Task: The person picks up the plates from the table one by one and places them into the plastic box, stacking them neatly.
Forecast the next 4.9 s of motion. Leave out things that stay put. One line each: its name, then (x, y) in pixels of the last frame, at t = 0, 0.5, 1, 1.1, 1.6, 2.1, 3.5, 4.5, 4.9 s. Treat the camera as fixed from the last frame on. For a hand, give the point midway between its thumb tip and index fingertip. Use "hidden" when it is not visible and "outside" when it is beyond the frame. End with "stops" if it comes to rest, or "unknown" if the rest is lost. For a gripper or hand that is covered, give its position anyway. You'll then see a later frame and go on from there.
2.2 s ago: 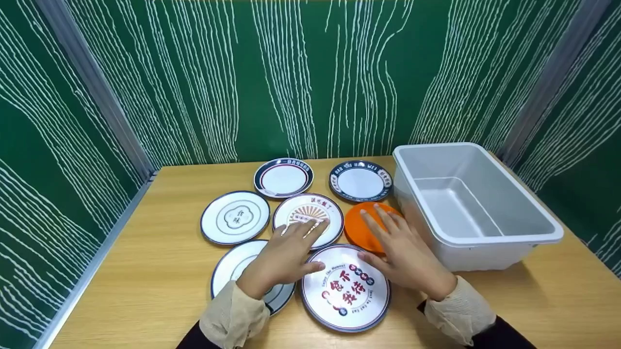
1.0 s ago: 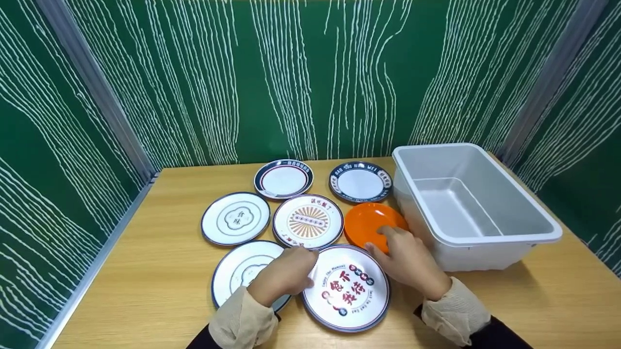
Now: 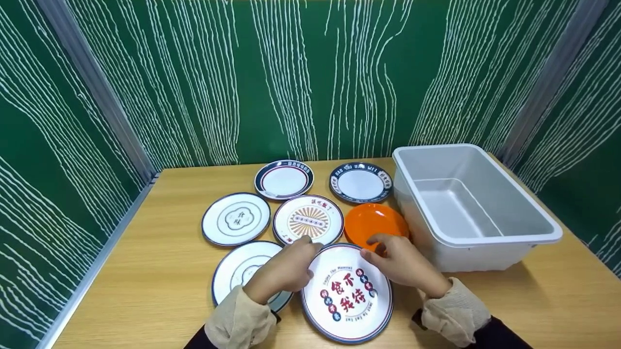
white plate with red Chinese characters: (347, 293) (347, 292) (344, 283) (344, 276) (373, 229) (411, 185) (450, 193) (450, 200) (449, 203)
left hand: (329, 258) (330, 255) (328, 241) (331, 236) (289, 226) (245, 243) (241, 256) stops
right hand: (375, 246) (375, 252) (381, 245) (382, 241) (427, 205) (472, 177) (484, 188) unknown

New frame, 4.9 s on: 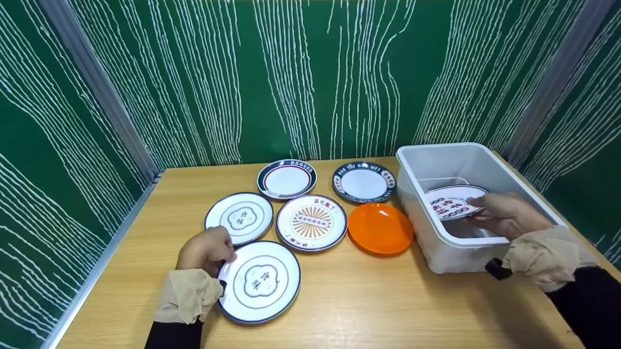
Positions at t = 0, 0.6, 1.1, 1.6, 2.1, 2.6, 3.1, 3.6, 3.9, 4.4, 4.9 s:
white plate with blue flower outline: (259, 281) (259, 280) (264, 266) (274, 235) (305, 224) (327, 223) (348, 208) (384, 185) (421, 172) (469, 175) (466, 184)
left hand: (246, 256) (247, 251) (249, 237) (252, 217) (277, 211) (298, 212) (277, 203) (236, 209) (226, 217) (221, 225) (223, 227)
right hand: (476, 200) (471, 193) (487, 184) (471, 161) (396, 174) (373, 207) (396, 196) (434, 179) (475, 165) (531, 175) (514, 177)

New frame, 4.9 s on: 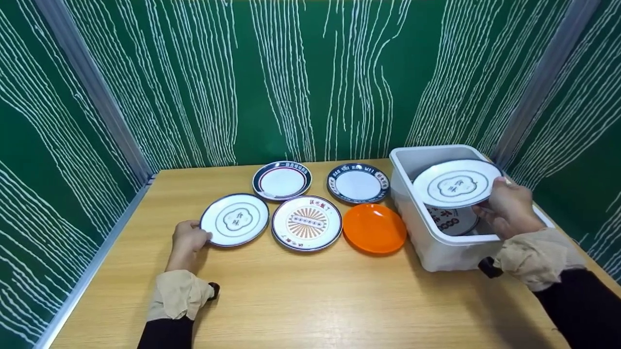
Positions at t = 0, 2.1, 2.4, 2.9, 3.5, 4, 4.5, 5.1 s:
white plate with blue flower outline: (457, 184) (443, 209) (448, 213) stops
white plate with blue flower outline: (235, 219) (231, 216) (227, 209) (246, 185) (289, 181) (319, 188) (336, 187) (384, 168)
left hand: (218, 228) (213, 216) (208, 209) (219, 188) (257, 190) (290, 203) (303, 204) (295, 209)
right hand: (503, 177) (481, 183) (488, 173) (459, 163) (390, 173) (368, 188) (382, 187) (433, 172)

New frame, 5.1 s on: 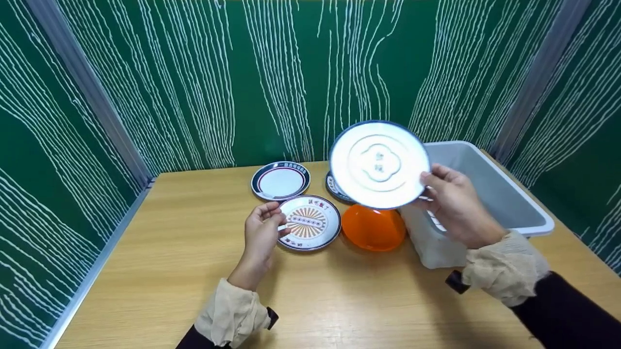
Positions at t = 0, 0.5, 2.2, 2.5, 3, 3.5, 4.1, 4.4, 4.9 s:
white plate with blue flower outline: (379, 165) (442, 162) (447, 192) (441, 191) (440, 198) (438, 199) (447, 200) stops
white plate with orange sunburst: (306, 223) (306, 223) (305, 218) (302, 218) (301, 213) (303, 198) (328, 169) (349, 171) (370, 182)
left hand: (294, 209) (288, 218) (287, 217) (285, 214) (285, 206) (286, 193) (304, 182) (323, 186) (345, 192)
right hand: (430, 168) (489, 161) (482, 191) (473, 187) (473, 186) (481, 177) (447, 162) (416, 166) (421, 176)

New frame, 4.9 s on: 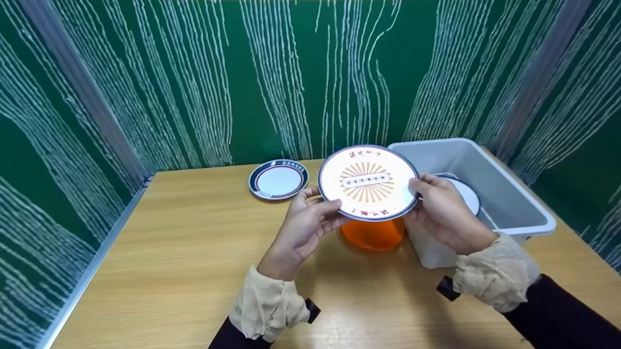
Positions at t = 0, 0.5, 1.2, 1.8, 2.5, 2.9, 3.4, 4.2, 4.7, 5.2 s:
white plate with orange sunburst: (369, 182) (411, 168) (457, 171) (454, 192) (450, 195) (445, 197) (444, 197) (450, 202) stops
orange plate: (373, 232) (373, 232) (373, 232) (374, 225) (375, 225) (370, 222) (370, 197) (383, 169) (390, 168) (412, 165)
left hand: (344, 191) (352, 206) (352, 213) (358, 222) (363, 222) (362, 217) (354, 195) (368, 179) (373, 179) (335, 184)
right hand: (421, 174) (462, 165) (502, 166) (494, 180) (480, 187) (480, 184) (479, 185) (446, 158) (427, 171) (450, 165)

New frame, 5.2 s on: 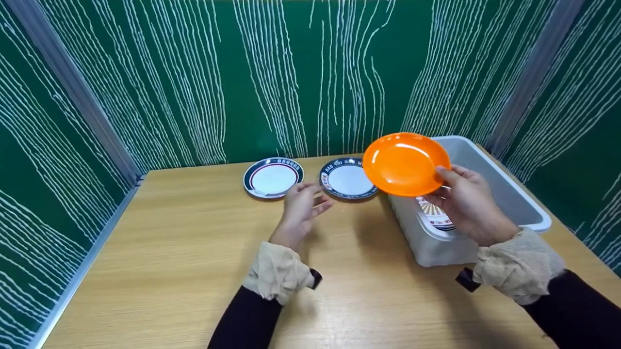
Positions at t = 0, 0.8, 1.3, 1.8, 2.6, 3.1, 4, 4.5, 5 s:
orange plate: (407, 164) (456, 171) (454, 185) (454, 193) (431, 195) (431, 195) (431, 195) (431, 195) hidden
navy-rimmed plate with red ring: (274, 177) (274, 177) (274, 178) (273, 178) (274, 184) (275, 182) (316, 160) (353, 167) (368, 177)
left hand: (330, 182) (281, 199) (276, 198) (274, 196) (268, 198) (264, 190) (297, 173) (325, 181) (338, 189)
right hand: (445, 163) (496, 164) (484, 179) (483, 191) (476, 179) (474, 179) (444, 163) (417, 158) (417, 168)

